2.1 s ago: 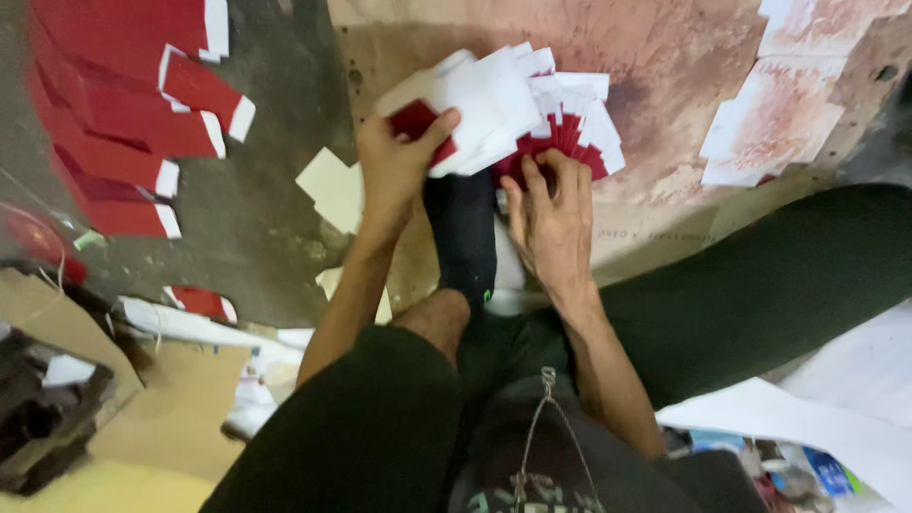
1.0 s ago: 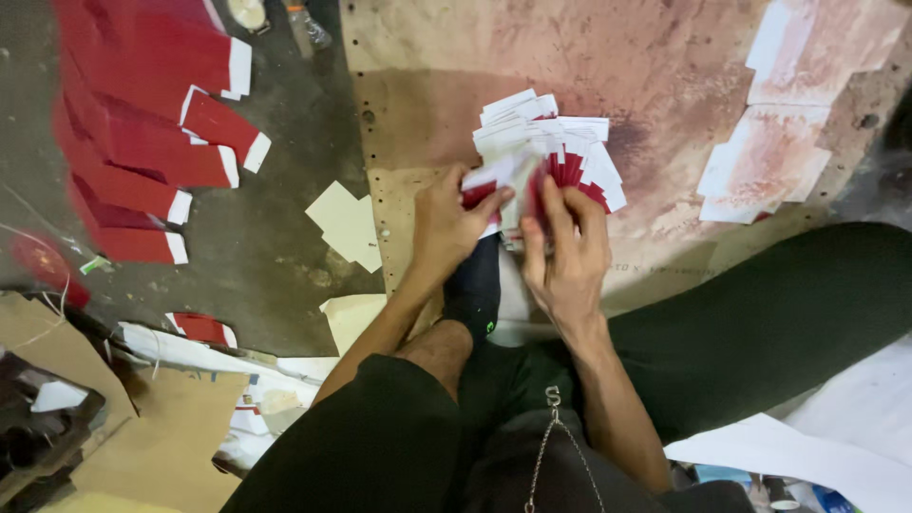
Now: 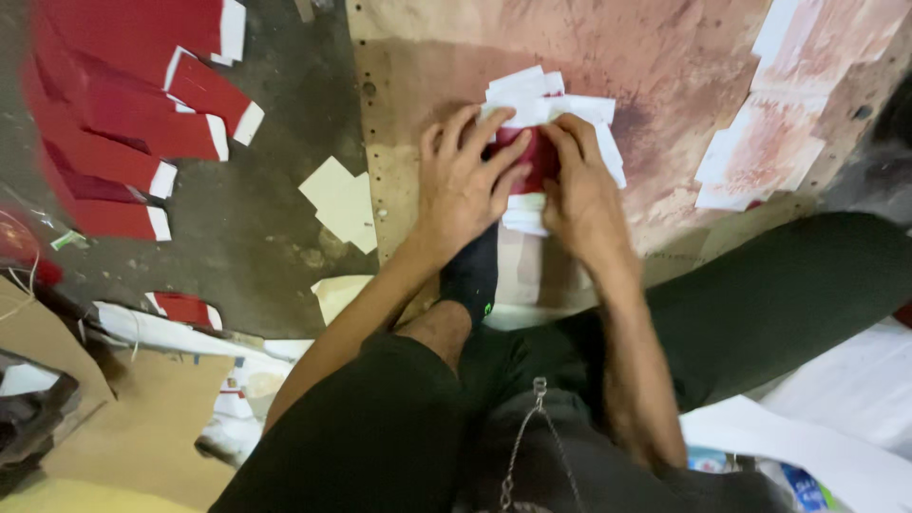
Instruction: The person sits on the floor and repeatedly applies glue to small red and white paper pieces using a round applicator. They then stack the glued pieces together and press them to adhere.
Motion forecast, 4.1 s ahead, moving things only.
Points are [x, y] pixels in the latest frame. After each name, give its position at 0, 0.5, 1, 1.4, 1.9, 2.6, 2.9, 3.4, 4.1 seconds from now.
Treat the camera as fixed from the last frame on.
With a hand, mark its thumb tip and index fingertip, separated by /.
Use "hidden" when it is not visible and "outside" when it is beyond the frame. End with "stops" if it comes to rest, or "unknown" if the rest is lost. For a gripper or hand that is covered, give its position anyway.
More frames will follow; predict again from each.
stack of red and white paper pieces: [539, 148] [547, 152] [532, 143] [551, 170] [510, 175] [574, 209] [591, 154] [578, 136] [512, 160]
left hand: [519, 182]/[524, 146] [522, 196]/[511, 86] [518, 167]/[544, 66] [493, 123]/[467, 71] [525, 153]/[528, 149] [579, 218]/[578, 88] [575, 203]/[562, 75] [555, 168]/[565, 56] [542, 166]/[530, 106]
right hand: [547, 187]/[541, 131] [572, 191]/[632, 168] [549, 189]/[586, 128] [555, 196]/[617, 126] [563, 156]/[587, 120] [730, 155]/[668, 66] [671, 210]/[637, 97] [540, 222]/[598, 95] [568, 128]/[581, 92]

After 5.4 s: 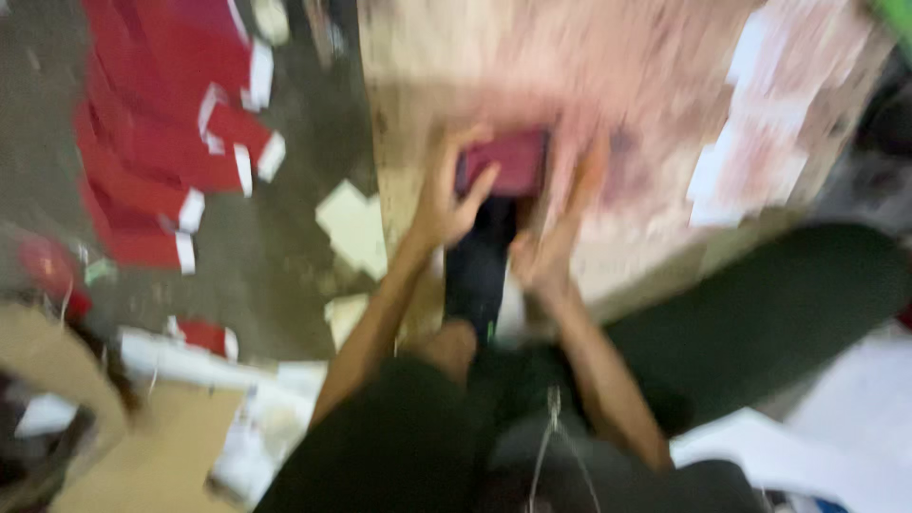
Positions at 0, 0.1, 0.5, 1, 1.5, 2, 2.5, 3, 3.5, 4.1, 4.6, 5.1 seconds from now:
stack of red and white paper pieces: [504, 164] [503, 157] [497, 173] [501, 167] [491, 159] [495, 170] [502, 152] [518, 182] [531, 182] [519, 120] [536, 100] [536, 101]
left hand: [495, 161]/[488, 128] [484, 150]/[491, 125] [481, 157]/[478, 131] [490, 141]/[491, 129] [489, 177]/[487, 158] [492, 188]/[488, 149] [492, 168]/[489, 131] [507, 190]/[513, 157] [503, 187]/[513, 165] [482, 161]/[484, 121] [465, 133]/[495, 90] [454, 157]/[492, 105]
right hand: [494, 197]/[570, 117] [487, 190]/[515, 126] [501, 205]/[528, 131] [505, 181]/[549, 121] [507, 181]/[522, 136] [523, 186]/[532, 136] [517, 166]/[580, 103] [520, 178]/[531, 146] [525, 177]/[541, 138] [573, 164]/[638, 109] [598, 78]/[636, 10] [548, 136]/[590, 83]

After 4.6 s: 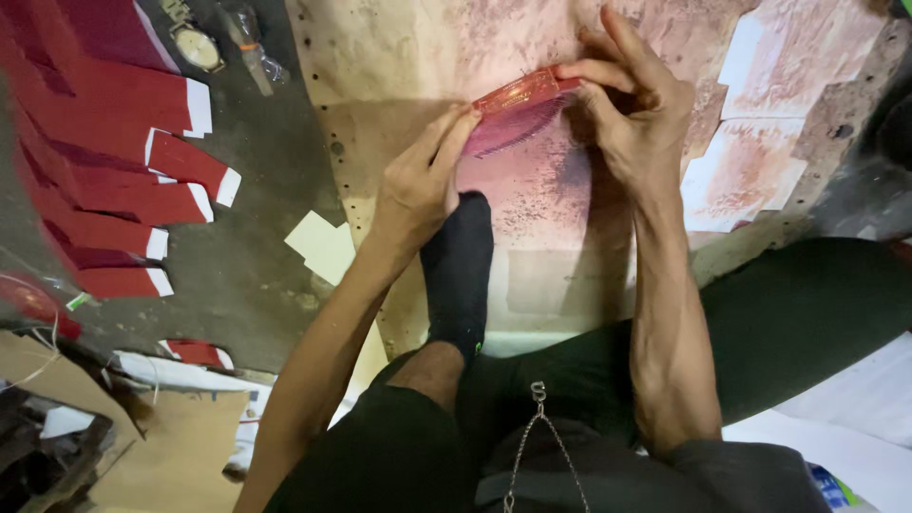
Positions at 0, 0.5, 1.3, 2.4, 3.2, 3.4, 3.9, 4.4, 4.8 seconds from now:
stack of red and white paper pieces: [519, 108] [518, 110] [605, 85] [622, 81] [630, 61] [628, 67] [628, 59] [605, 69] [610, 70]
round black glue applicator with wooden handle: outside outside outside outside outside outside outside [651, 68] [739, 60]
left hand: [446, 146]/[473, 101] [437, 169]/[472, 117] [587, 86]/[580, 64] [578, 100]/[612, 57] [574, 110]/[610, 64] [583, 101]/[619, 50] [577, 105]/outside [578, 105]/[584, 1] [574, 99]/outside
right hand: [586, 80]/[623, 6] [534, 145]/[572, 95] [539, 137]/[635, 67] [626, 88]/[785, 36] outside outside outside [632, 93]/[686, 55] [699, 47]/outside

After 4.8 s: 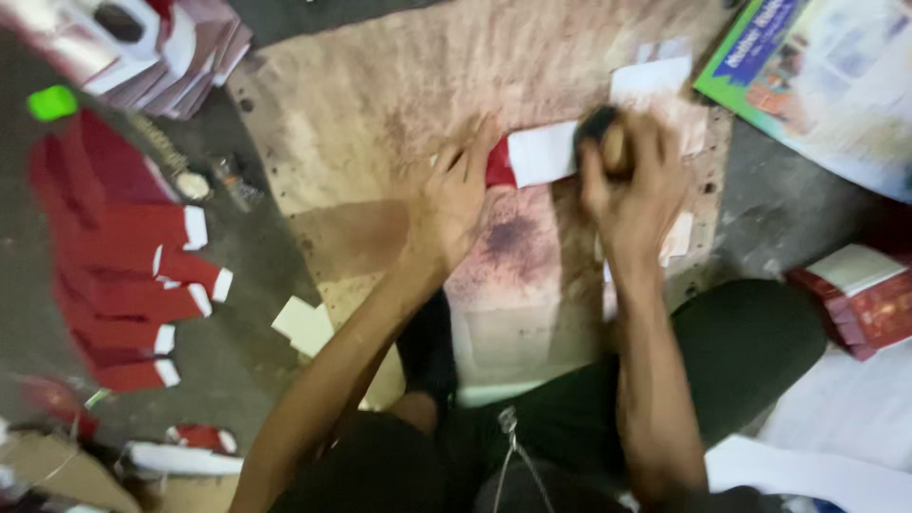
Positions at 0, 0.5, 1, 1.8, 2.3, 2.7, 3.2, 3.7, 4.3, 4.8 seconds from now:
stack of red and white paper pieces: [527, 157] [517, 155] [548, 146] [543, 179] [536, 149] [523, 150] [533, 154] [535, 138] [536, 148] [532, 159]
round black glue applicator with wooden handle: [608, 144] [804, 87] [626, 192] [640, 153] [548, 193] [615, 131] [662, 164] [854, 98] [546, 182] [638, 123]
left hand: [505, 182]/[467, 103] [500, 193]/[485, 123] [512, 187]/[483, 103] [487, 192]/[489, 134] [515, 183]/[489, 101] [480, 185]/[540, 156] [497, 197]/[549, 166] [499, 189]/[548, 137] [517, 196]/[492, 117] [520, 193]/[488, 114]
right hand: [585, 135]/[614, 98] [833, 81]/[863, 79] [572, 177]/[613, 138] [617, 152]/[635, 115] [531, 178]/[559, 139] [592, 146]/[616, 116] [626, 164]/[669, 143] [821, 122]/[865, 112] [542, 178]/[571, 154] [583, 125]/[605, 93]

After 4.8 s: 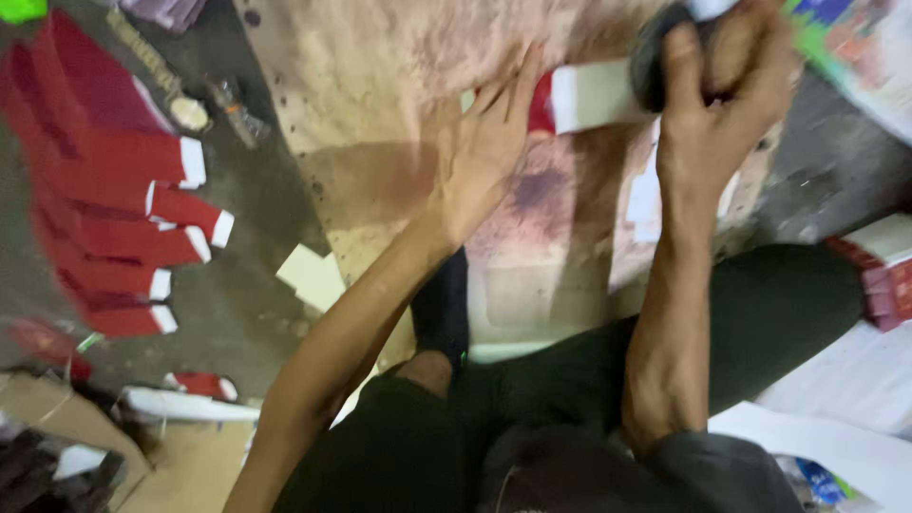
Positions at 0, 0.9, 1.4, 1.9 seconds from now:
stack of red and white paper pieces: [567, 97] [637, 101] [618, 89] [590, 81]
round black glue applicator with wooden handle: [698, 57] [789, 71] stops
small bunch of red and white paper pieces: hidden [554, 88] [400, 5] [400, 5]
left hand: [549, 136]/[524, 38] [507, 94]/[514, 17] [567, 90]/[597, 35] [554, 101]/[572, 44]
right hand: [632, 57]/[663, 19] [545, 146]/[700, 57] [606, 147]/[670, 82] [578, 192]/[597, 166]

